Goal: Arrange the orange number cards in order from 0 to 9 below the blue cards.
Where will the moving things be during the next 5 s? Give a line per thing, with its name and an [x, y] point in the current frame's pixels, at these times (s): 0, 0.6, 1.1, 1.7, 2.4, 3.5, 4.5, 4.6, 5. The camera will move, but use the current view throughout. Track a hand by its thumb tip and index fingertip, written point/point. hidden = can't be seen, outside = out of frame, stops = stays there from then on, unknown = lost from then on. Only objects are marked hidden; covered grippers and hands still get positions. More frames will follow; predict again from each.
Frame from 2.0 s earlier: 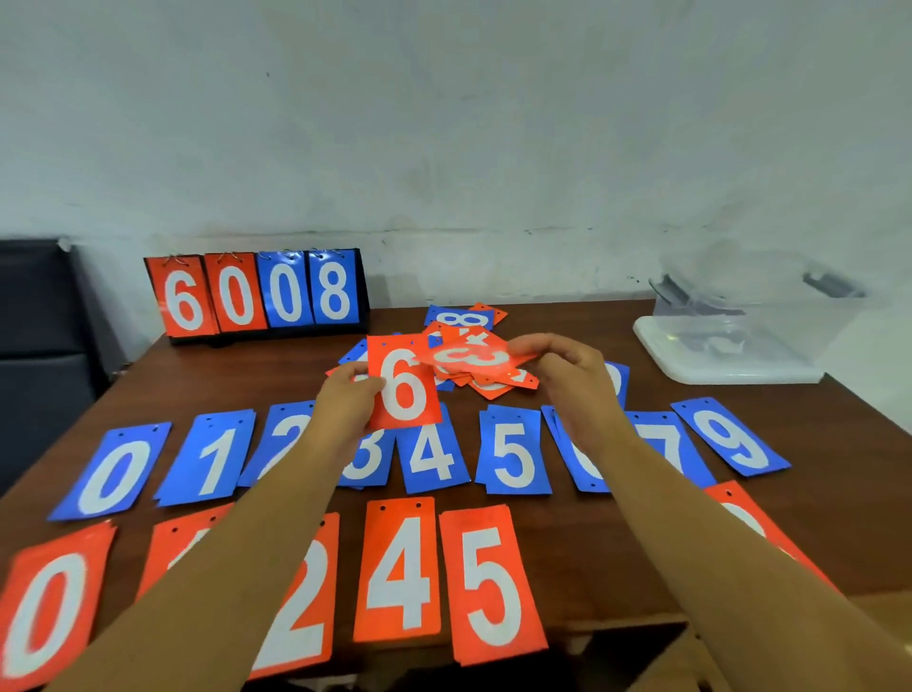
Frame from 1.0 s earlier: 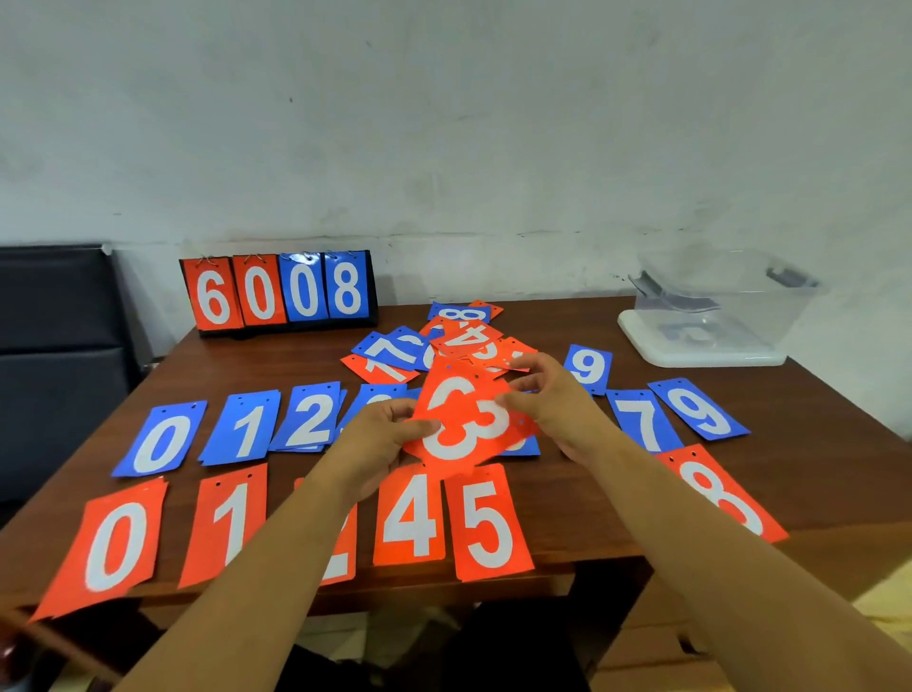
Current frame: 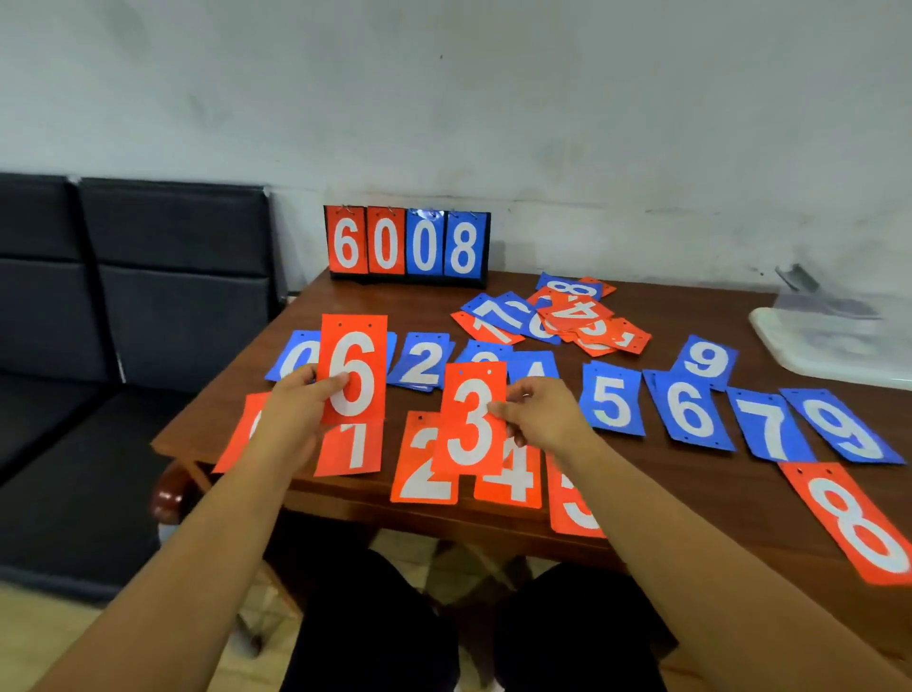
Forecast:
orange number 6 card: [352, 370] [368, 404] [412, 414] [495, 419] [618, 441] [752, 511] [757, 531] stops
orange number 3 card: [472, 418] [506, 463] [494, 473] [481, 476] stops
orange number 4 card: [510, 475] [510, 475] [532, 430] [562, 475] [599, 511] [583, 461] [591, 491] stops
orange number 5 cards: [573, 504] [609, 464] [621, 480] [645, 478] [669, 526] [694, 502] [682, 499] stops
orange number 4 card: [576, 312] [576, 312] [576, 312] [576, 312] [576, 312] [576, 312] [589, 315] [590, 315] [588, 291]
left hand: [353, 372]/[346, 369] [363, 400]/[356, 398] [408, 412]/[399, 407] [494, 421]/[486, 416] [603, 443]/[591, 442] [702, 495]/[703, 478] [574, 331]/[571, 325] [571, 324]/[565, 325] [551, 277]/[551, 276]
right hand: [493, 403]/[503, 406] [526, 447]/[535, 459] [501, 450]/[520, 452] [588, 478]/[589, 451] [648, 444]/[641, 442] [784, 472]/[799, 468] [618, 343]/[621, 342] [628, 339]/[628, 338] [666, 311]/[657, 307]

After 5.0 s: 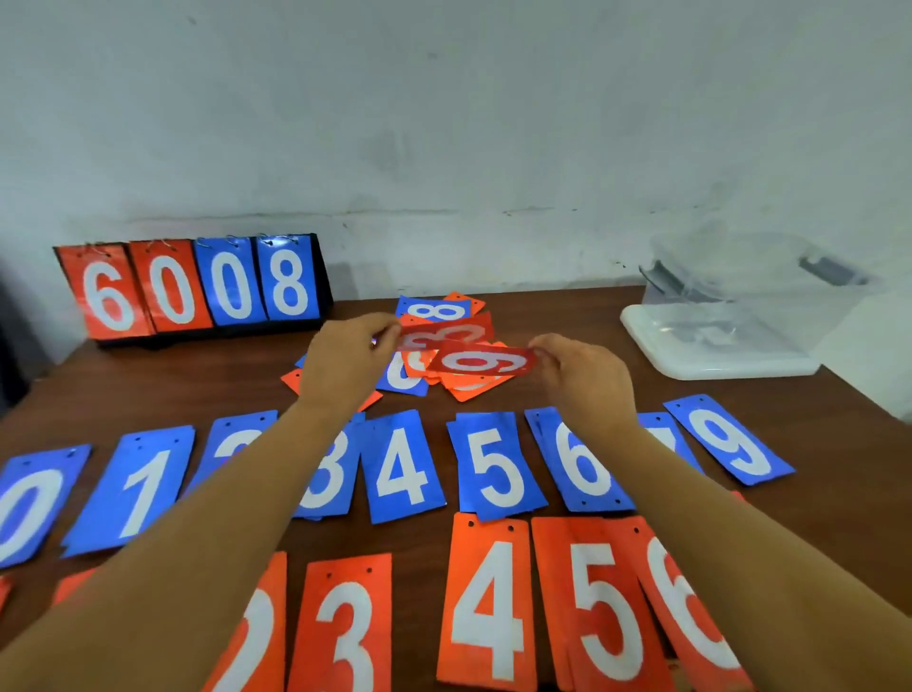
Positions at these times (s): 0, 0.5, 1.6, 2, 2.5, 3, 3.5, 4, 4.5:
orange number 6 card: [678, 599] [678, 599] [678, 599] [678, 599] [684, 584] [671, 576] [664, 586] stops
orange number 5 cards: [600, 604] [600, 604] [600, 604] [600, 604] [577, 564] [576, 564] [585, 578] stops
orange number 4 card: [445, 334] [384, 431] [456, 578] [489, 587] stops
orange number 7 card: [482, 361] [506, 460] [569, 518] [696, 548] [788, 547] [839, 540] [759, 581] [747, 577] [767, 639]
orange number 8 card: [798, 602] [798, 602] [798, 602] [798, 602] [798, 602] [761, 501] [845, 537] [819, 523] [819, 523]
left hand: [394, 323]/[396, 318] [338, 407]/[311, 372] [407, 553]/[415, 549] [470, 563]/[443, 527] [707, 657]/[701, 585] [703, 649]/[696, 587] [702, 651]/[696, 584] [709, 654]/[703, 586] [486, 419]/[480, 398]
right hand: [541, 346]/[531, 340] [540, 402]/[545, 379] [587, 475]/[587, 468] [728, 518]/[724, 506] [826, 512]/[812, 511] [869, 501]/[861, 498] [785, 547]/[798, 521] [751, 556]/[747, 534] [607, 414]/[616, 400]

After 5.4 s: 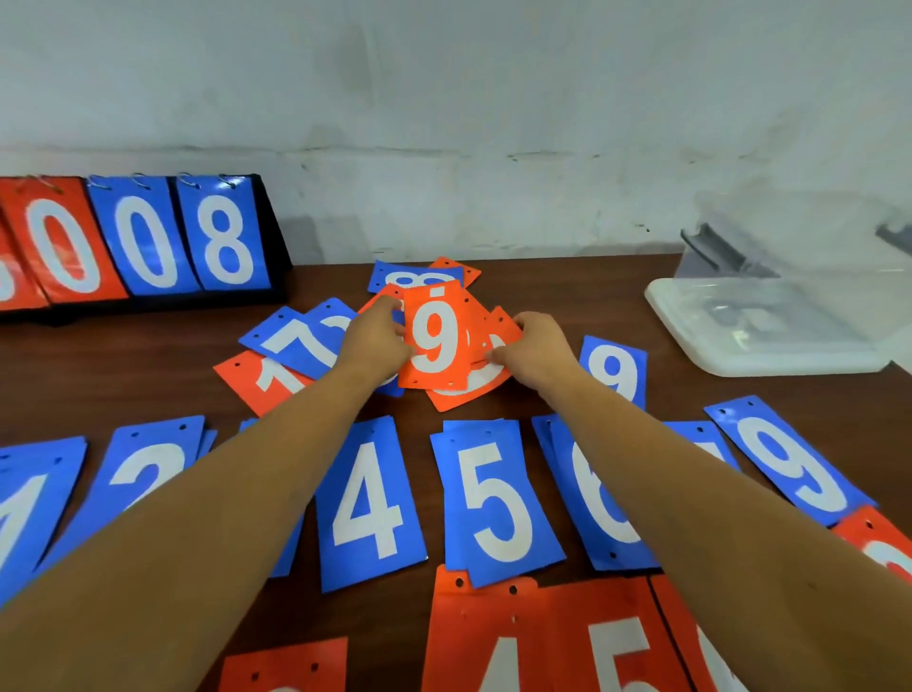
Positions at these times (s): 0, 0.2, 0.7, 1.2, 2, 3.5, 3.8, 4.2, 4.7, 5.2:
orange number 6 card: [435, 337] [438, 334] [402, 328] [350, 314] [291, 289] outside outside outside outside [749, 681]
orange number 9 card: [477, 368] [482, 356] [481, 362] [529, 297] [435, 410] outside outside outside outside outside
left hand: [415, 346]/[398, 304] [413, 329]/[397, 303] [369, 298]/[361, 297] [316, 272]/[309, 264] [223, 340]/[240, 327] outside outside outside outside outside
right hand: [484, 352]/[502, 332] [482, 333]/[496, 312] [502, 312]/[503, 315] [579, 266]/[566, 262] [483, 319]/[481, 313] [399, 672]/[443, 592] outside outside/[402, 685] [720, 613]/[721, 592] outside

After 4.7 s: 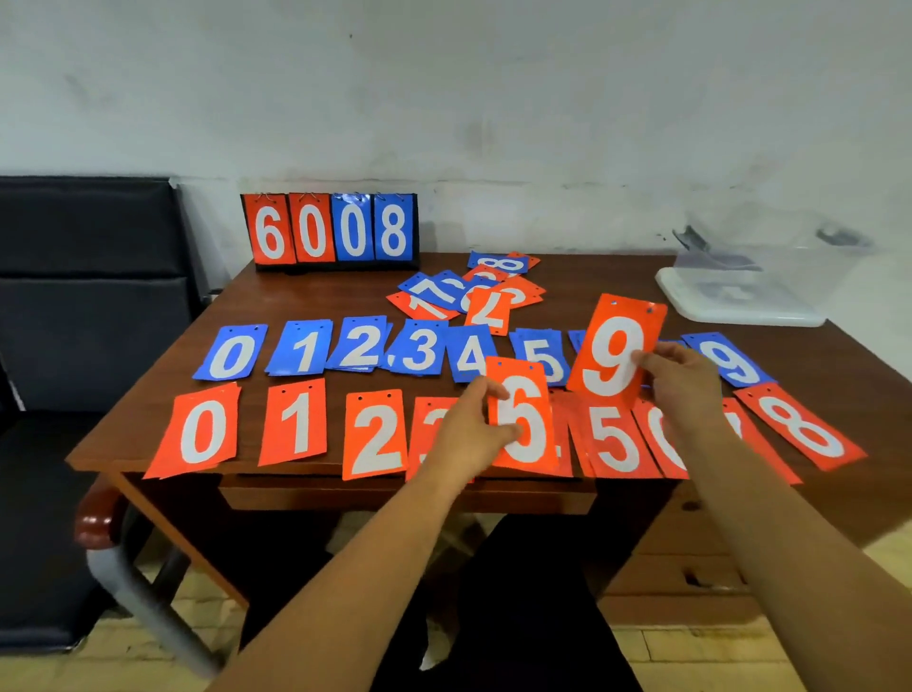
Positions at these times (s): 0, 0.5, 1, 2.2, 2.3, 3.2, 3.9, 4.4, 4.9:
orange number 6 card: [520, 415] [671, 429] [687, 455] [678, 456] stops
orange number 9 card: [616, 351] [733, 384] [834, 404] [835, 414] [834, 409] [873, 431] stops
orange number 7 card: [489, 310] [489, 310] [489, 310] [489, 310] [489, 310] [503, 319] [483, 307] [491, 276] [487, 273]
orange number 8 card: [519, 293] [519, 293] [519, 293] [519, 293] [519, 293] [519, 293] [519, 298] [546, 264] [560, 263]
left hand: [524, 422]/[510, 393] [671, 420]/[662, 409] [699, 433]/[692, 410] [747, 452]/[738, 418] [748, 445]/[736, 421] [520, 310]/[497, 288] [502, 305]/[481, 277] [482, 241]/[483, 244] [443, 279]/[441, 278]
right hand: [637, 350]/[639, 345] [767, 383]/[769, 381] [884, 387]/[892, 388] [856, 410]/[860, 406] [852, 394]/[859, 388] [577, 299]/[580, 296] [543, 298]/[552, 293] [572, 277]/[568, 272] [573, 299]/[574, 299]

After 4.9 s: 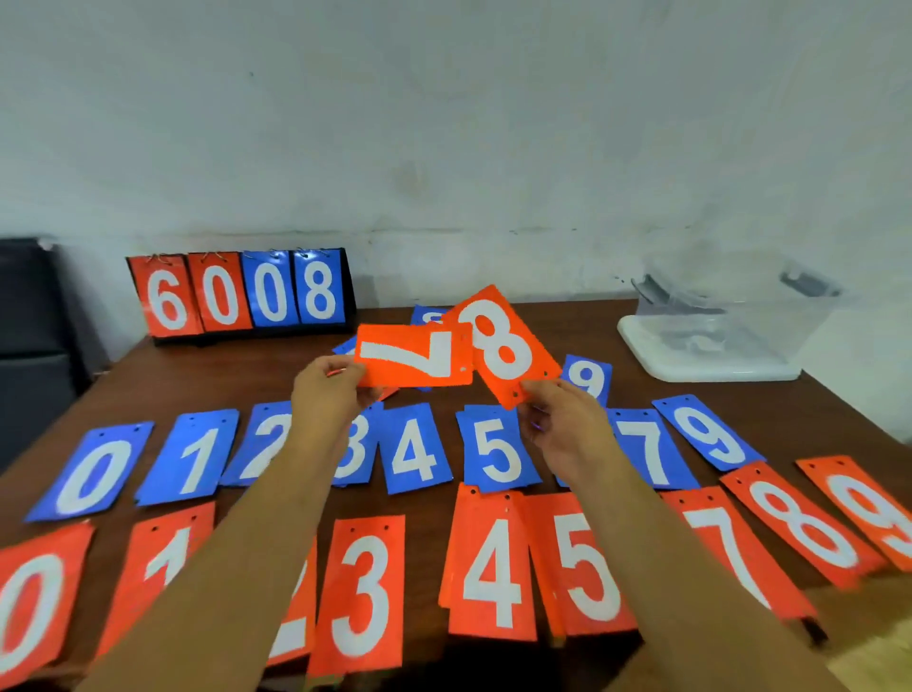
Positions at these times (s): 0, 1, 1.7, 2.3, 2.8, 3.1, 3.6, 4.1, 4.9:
orange number 7 card: [413, 355] [439, 463] [542, 523] [681, 517] [740, 521] [767, 558] [738, 558] hidden hidden
orange number 8 card: [500, 344] [515, 491] [638, 551] [810, 529] [818, 536] stops
left hand: [360, 366]/[359, 361] [453, 513]/[437, 473] [536, 539]/[519, 510] [658, 515]/[637, 487] [708, 508]/[698, 500] [693, 581]/[663, 506] [678, 581]/[660, 518] [457, 391]/[443, 379] [358, 363]/[332, 346]
right hand: [520, 385]/[522, 385] [551, 424]/[565, 407] [620, 525]/[624, 505] [818, 509]/[830, 492] [730, 476]/[721, 474] [750, 517]/[766, 492] [726, 502]/[741, 483] [542, 381]/[554, 376] [449, 366]/[481, 335]

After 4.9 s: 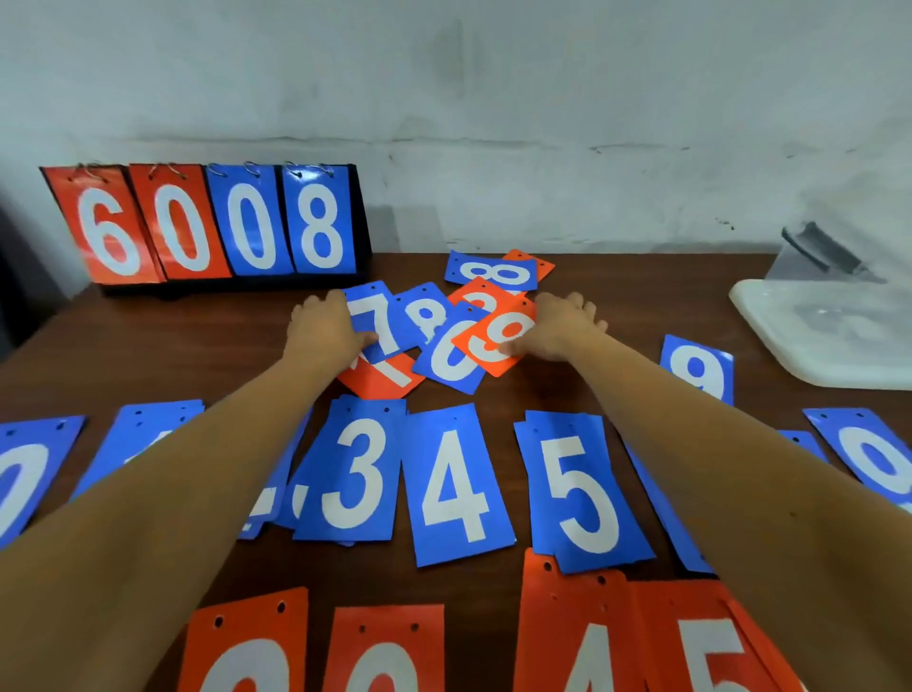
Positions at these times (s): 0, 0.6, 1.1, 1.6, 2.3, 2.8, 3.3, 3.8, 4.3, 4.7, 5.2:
orange number 9 card: [500, 334] [479, 283] [413, 544] [467, 689] outside outside outside stops
blue number 7 card: [375, 320] [332, 212] [259, 515] outside outside outside outside [700, 559] [825, 495] [793, 507] [793, 507]
left hand: [374, 333]/[340, 307] [304, 218]/[296, 228] [318, 626]/[299, 537] outside outside outside outside [607, 504]/[609, 523] [707, 517]/[704, 451] [691, 523]/[674, 459] [685, 522]/[670, 461]
right hand: [499, 343]/[543, 299] [523, 208]/[523, 207] [469, 456]/[487, 420] outside/[493, 688] outside outside outside [759, 562]/[772, 519] [889, 502]/[871, 464] [804, 457]/[816, 439] [671, 391]/[706, 330]

